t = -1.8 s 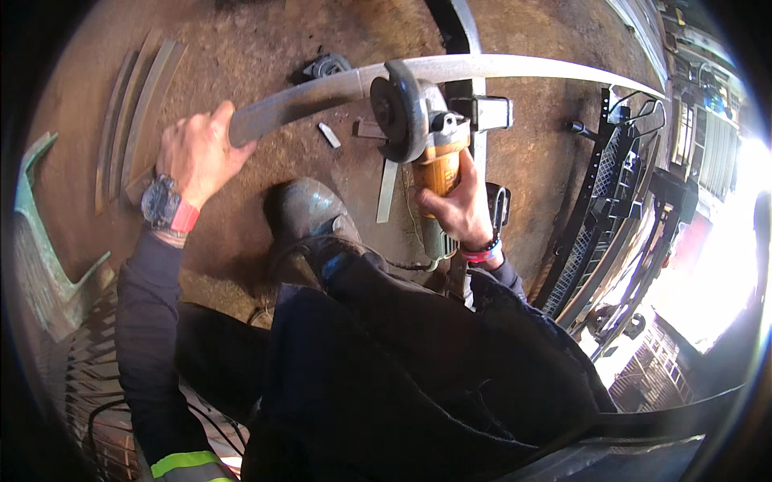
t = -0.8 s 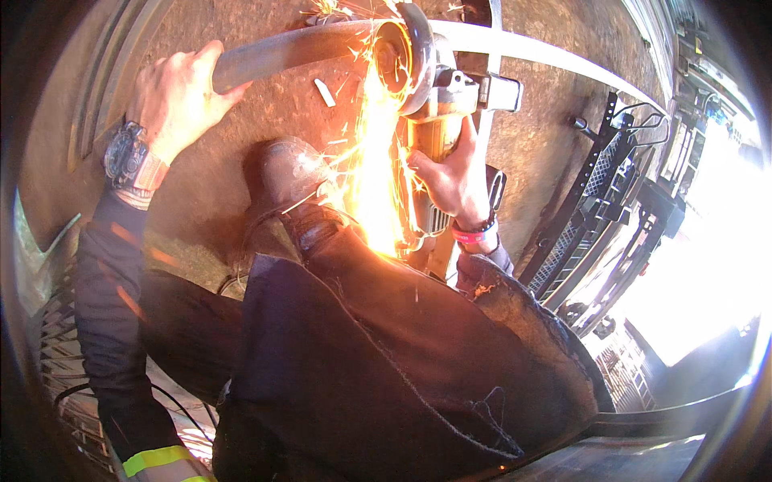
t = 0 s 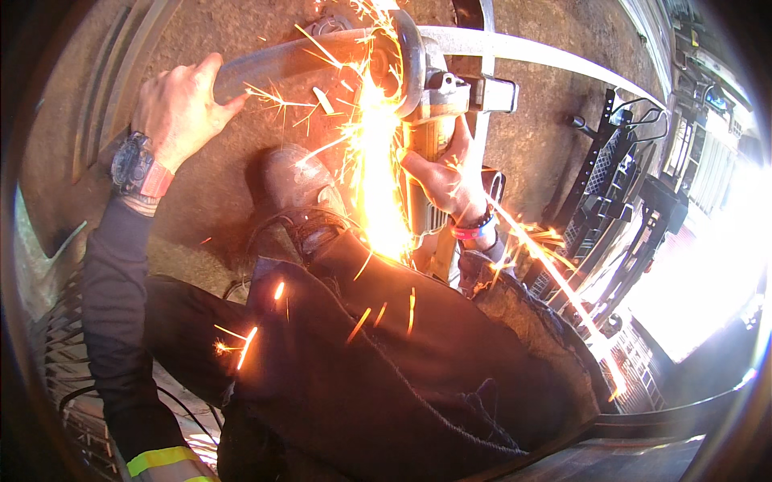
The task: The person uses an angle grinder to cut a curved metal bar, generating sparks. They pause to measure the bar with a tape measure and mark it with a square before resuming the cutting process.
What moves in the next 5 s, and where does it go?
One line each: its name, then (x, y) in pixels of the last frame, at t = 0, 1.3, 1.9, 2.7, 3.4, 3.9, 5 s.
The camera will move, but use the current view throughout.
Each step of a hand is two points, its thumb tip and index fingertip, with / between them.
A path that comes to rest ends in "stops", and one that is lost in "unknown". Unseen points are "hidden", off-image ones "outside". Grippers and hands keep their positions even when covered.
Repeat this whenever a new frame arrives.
long metal bar: (464, 41) (467, 43) (467, 43) (470, 43) (464, 42) (469, 44) (479, 46)

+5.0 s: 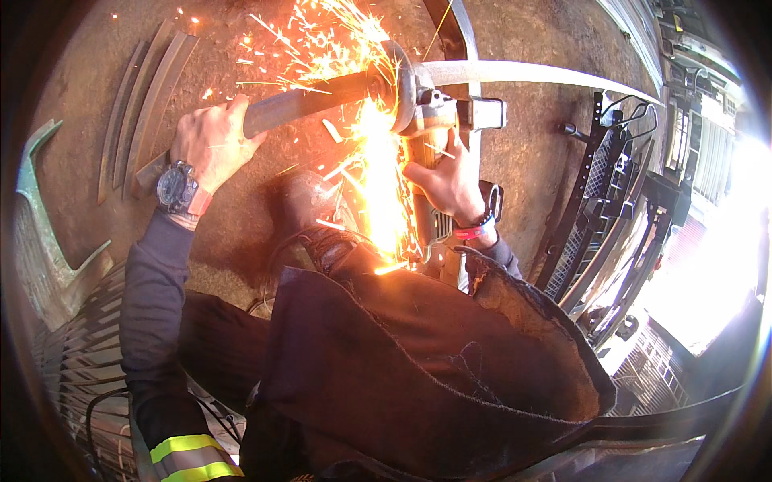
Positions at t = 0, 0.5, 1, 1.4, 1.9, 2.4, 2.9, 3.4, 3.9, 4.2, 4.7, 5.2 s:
orange angle grinder: (427, 135) (425, 133) (423, 134) (424, 132) (423, 132) (426, 138) (456, 154) (411, 84) (208, 93) (183, 135) (183, 143) (186, 146)
long metal bar: (464, 71) (467, 72) (469, 72) (479, 70) (484, 70) (533, 68) (533, 68) (533, 68) (533, 68) (533, 68) (533, 68) (526, 65)
short metal bar piece: hidden hidden hidden hidden hidden (262, 106) (150, 84) (132, 107) stops
left hand: (256, 131)/(241, 104) (256, 133)/(239, 111) (256, 134)/(240, 112) (253, 134)/(237, 113) (258, 134)/(237, 114) (247, 125)/(235, 103) (164, 99)/(131, 93) (335, 205)/(343, 147) (241, 179)/(214, 143) (213, 176)/(194, 177) (212, 175)/(179, 180) (413, 124)/(405, 79)
right hand: (407, 164)/(426, 128) (406, 164)/(424, 129) (408, 166)/(427, 131) (406, 164)/(430, 132) (404, 162)/(430, 133) (406, 169)/(425, 144) (438, 174)/(450, 151) (392, 96)/(392, 83) (203, 141)/(210, 90) (299, 177)/(306, 168) (328, 142)/(333, 128) (331, 163)/(333, 151)

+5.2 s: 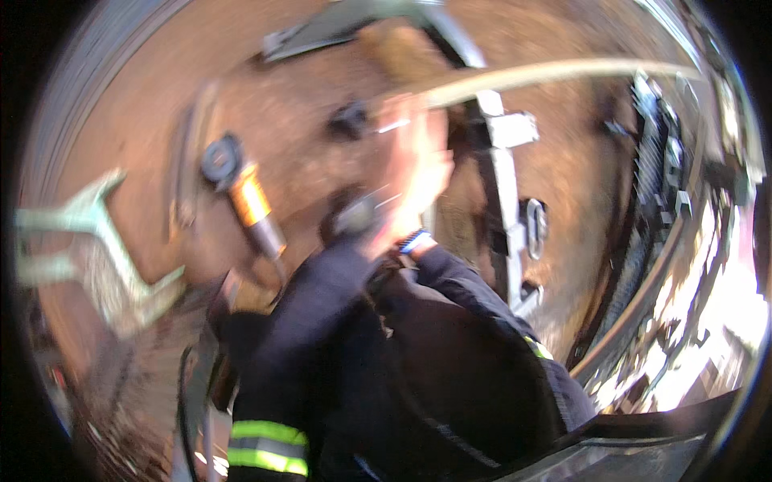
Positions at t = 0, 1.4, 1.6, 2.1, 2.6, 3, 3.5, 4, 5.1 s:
long metal bar: (531, 74) (357, 52) stops
tape measure with green blade: (350, 119) (355, 117) (342, 152) (323, 184) (311, 169) (310, 181) (362, 72) (384, 55) (470, 44)
left hand: (434, 156)/(416, 116) (340, 210)/(337, 206) (343, 179)/(328, 153) (314, 174)/(318, 157) (304, 168)/(318, 158) (288, 177)/(289, 174) (162, 167)/(169, 166) (195, 147)/(183, 148) (324, 68)/(354, 51)
right hand: (376, 197)/(377, 186) (372, 129)/(346, 114) (346, 155)/(347, 133) (345, 212)/(334, 154) (336, 203)/(320, 137) (332, 198)/(323, 158) (380, 89)/(379, 55) (393, 70)/(401, 32) (457, 54)/(481, 26)

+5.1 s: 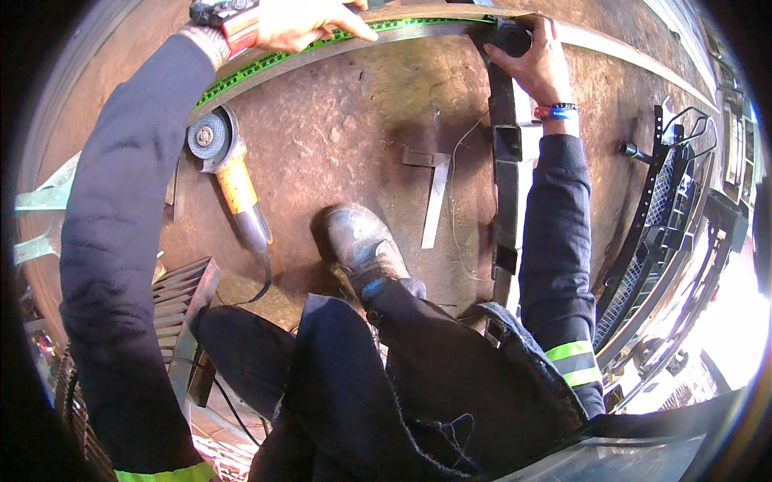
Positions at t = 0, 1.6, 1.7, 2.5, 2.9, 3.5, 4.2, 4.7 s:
tape measure with green blade: (510, 37) (314, 75) (316, 76) (359, 86) (326, 112) stops
white marking chalk: hidden (337, 52) (337, 52) (459, 203) (434, 222) (395, 154) (357, 93) (357, 93)
metal try square: (437, 187) (437, 187) (437, 187) (437, 187) (434, 182) (346, 102) (321, 55) (321, 55)
left hand: (327, 42)/(367, 25) (303, 61)/(360, 33) (304, 61)/(361, 34) (316, 80)/(349, 57) (376, 193)/(378, 168) (311, 105)/(319, 68) (278, 69)/(293, 36) (280, 70)/(292, 37)
right hand: (484, 44)/(515, 18) (329, 71)/(338, 49) (330, 72)/(338, 49) (441, 204)/(452, 195) (417, 221)/(439, 221) (367, 153)/(383, 160) (332, 88)/(338, 97) (331, 90)/(338, 98)

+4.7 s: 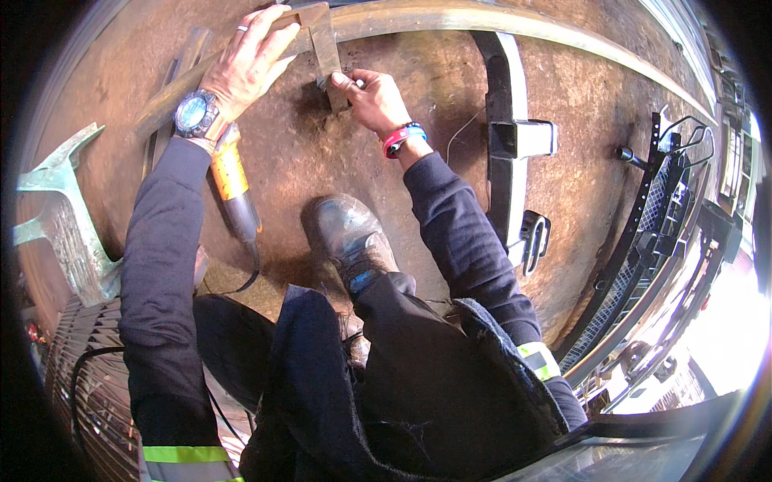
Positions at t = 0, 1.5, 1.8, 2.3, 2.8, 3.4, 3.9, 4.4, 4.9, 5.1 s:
white marking chalk: (358, 83) (344, 18) (338, 26) (324, 91) (310, 38) (367, 27) (528, 45) hidden hidden hidden
metal try square: (324, 43) (324, 42) (321, 37) (319, 42) (304, 55) (321, 48) (328, 47) stops
left hand: (283, 55)/(297, 22) (280, 55)/(299, 23) (278, 57)/(297, 23) (282, 32)/(282, 15) (285, 29)/(287, 15) (280, 49)/(291, 14) (285, 48)/(298, 15) stops
right hand: (332, 78)/(339, 87) (342, 46)/(354, 43) (332, 58)/(345, 56) (332, 101)/(337, 96) (319, 51)/(311, 69) (377, 45)/(364, 48) (528, 60)/(526, 47) outside/(390, 1) (348, 12)/(356, 6) (338, 6)/outside

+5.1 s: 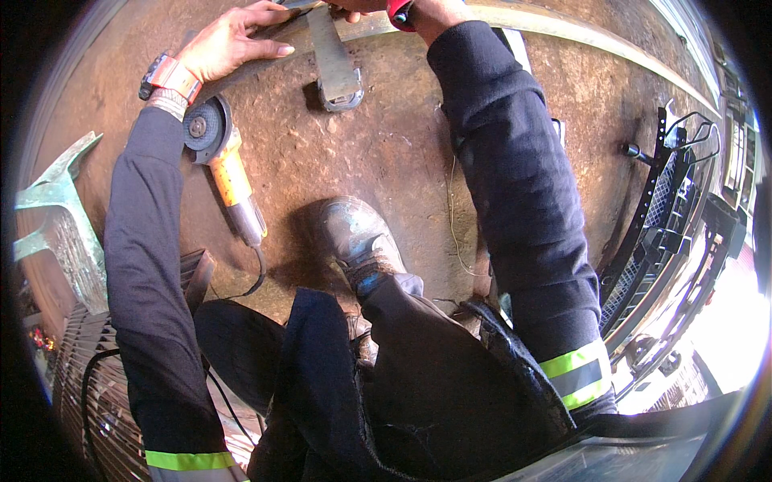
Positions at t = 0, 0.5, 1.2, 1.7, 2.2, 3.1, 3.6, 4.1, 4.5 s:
orange angle grinder: (228, 172) (228, 172) (233, 164) (382, 201) (498, 170) (470, 204) (441, 205) (441, 199) (439, 199)
long metal bar: (507, 17) (507, 17) (507, 17) (507, 17) (507, 17) (464, 89) stops
metal try square: (330, 51) (312, 44) (427, 204) stops
left hand: (284, 52)/(293, 19) (261, 17)/(263, 6) (263, 187)/(233, 193) (365, 258)/(344, 215) (424, 253)/(442, 187) (266, 165)/(260, 126) (259, 159)/(255, 120) stops
right hand: (337, 4)/outside (385, 64)/(396, 54) (433, 201)/(449, 180) (353, 234)/(351, 199) (473, 186)/(480, 150) (456, 229)/(482, 192) (427, 231)/(457, 198) (428, 224)/(454, 192) (427, 223)/(453, 190)

